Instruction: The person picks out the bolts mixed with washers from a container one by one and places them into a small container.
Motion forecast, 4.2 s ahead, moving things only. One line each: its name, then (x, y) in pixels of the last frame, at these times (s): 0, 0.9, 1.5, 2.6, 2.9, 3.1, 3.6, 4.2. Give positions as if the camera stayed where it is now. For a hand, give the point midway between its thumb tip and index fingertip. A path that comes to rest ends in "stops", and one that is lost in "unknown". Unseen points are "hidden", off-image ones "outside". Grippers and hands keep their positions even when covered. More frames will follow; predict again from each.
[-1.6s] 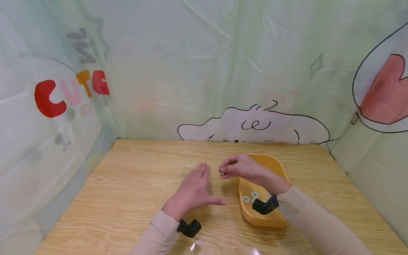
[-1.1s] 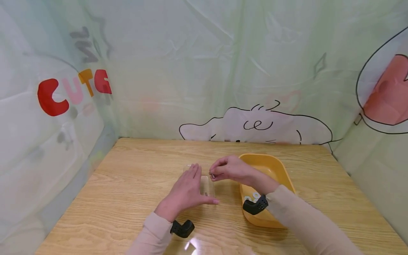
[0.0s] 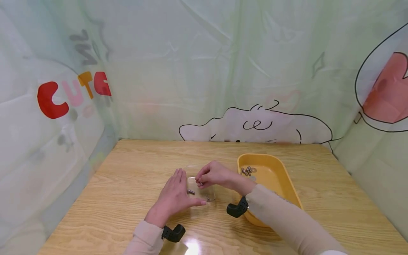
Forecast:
right hand: (207, 180) (207, 184) (214, 180) (243, 167) (252, 164) (255, 164) (256, 165) (252, 169)

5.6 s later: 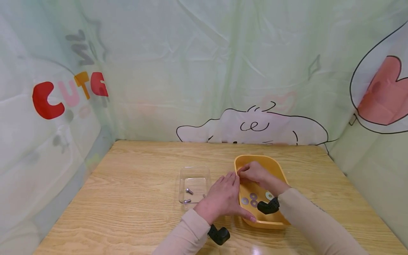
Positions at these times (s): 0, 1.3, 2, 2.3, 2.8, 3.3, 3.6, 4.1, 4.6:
small silver bolt: hidden hidden hidden hidden hidden (239, 174) (240, 171) (233, 169) (221, 171)
left hand: (256, 194) (257, 193) (257, 194) (257, 193) (257, 193) (255, 190) (246, 188) (229, 183) (216, 182)
right hand: (247, 174) (247, 176) (247, 177) (247, 177) (247, 175) (248, 170) (248, 166) (242, 165) (230, 169)

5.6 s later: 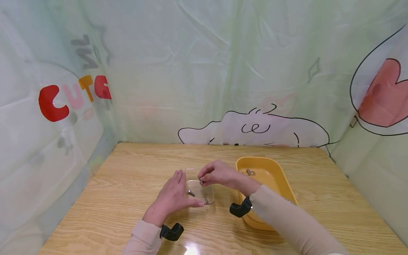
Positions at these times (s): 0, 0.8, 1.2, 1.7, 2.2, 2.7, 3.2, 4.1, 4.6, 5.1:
small silver bolt: (201, 182) (196, 197) (196, 197) hidden hidden hidden hidden hidden hidden hidden
right hand: (210, 178) (209, 180) (209, 178) (214, 175) (225, 171) (235, 166) (248, 162) (251, 171) (251, 171) (248, 175)

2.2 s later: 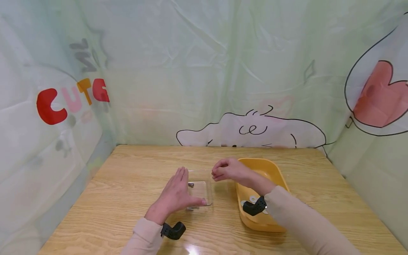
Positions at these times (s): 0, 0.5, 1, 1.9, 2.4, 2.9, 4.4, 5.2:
right hand: (223, 172) (233, 167) (245, 163) (249, 172) (248, 172) (246, 176) stops

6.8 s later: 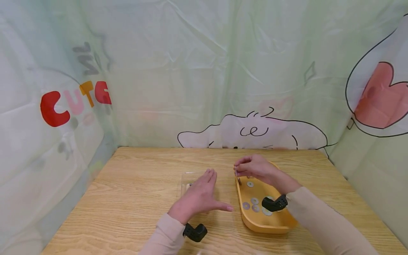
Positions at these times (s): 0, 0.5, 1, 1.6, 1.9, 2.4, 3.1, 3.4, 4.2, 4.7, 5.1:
small silver bolt: (236, 172) (226, 174) (215, 178) (206, 184) (204, 185) (194, 201) hidden hidden hidden hidden hidden
right hand: (244, 167) (235, 169) (223, 173) (213, 178) (212, 179) (214, 179) (220, 177) (225, 174) (244, 166) (250, 169) (251, 172)

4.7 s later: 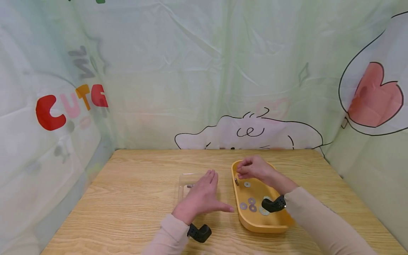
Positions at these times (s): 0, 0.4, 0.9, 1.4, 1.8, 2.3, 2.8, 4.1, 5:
small silver bolt: (237, 182) (237, 182) (237, 182) (237, 182) hidden hidden hidden (239, 175) (222, 174)
left hand: (234, 189) (244, 195) (252, 198) (254, 198) (254, 198) (253, 199) (254, 199) (238, 191) (215, 185)
right hand: (247, 169) (247, 172) (248, 176) (247, 178) (246, 178) (245, 180) (244, 181) (247, 172) (231, 171)

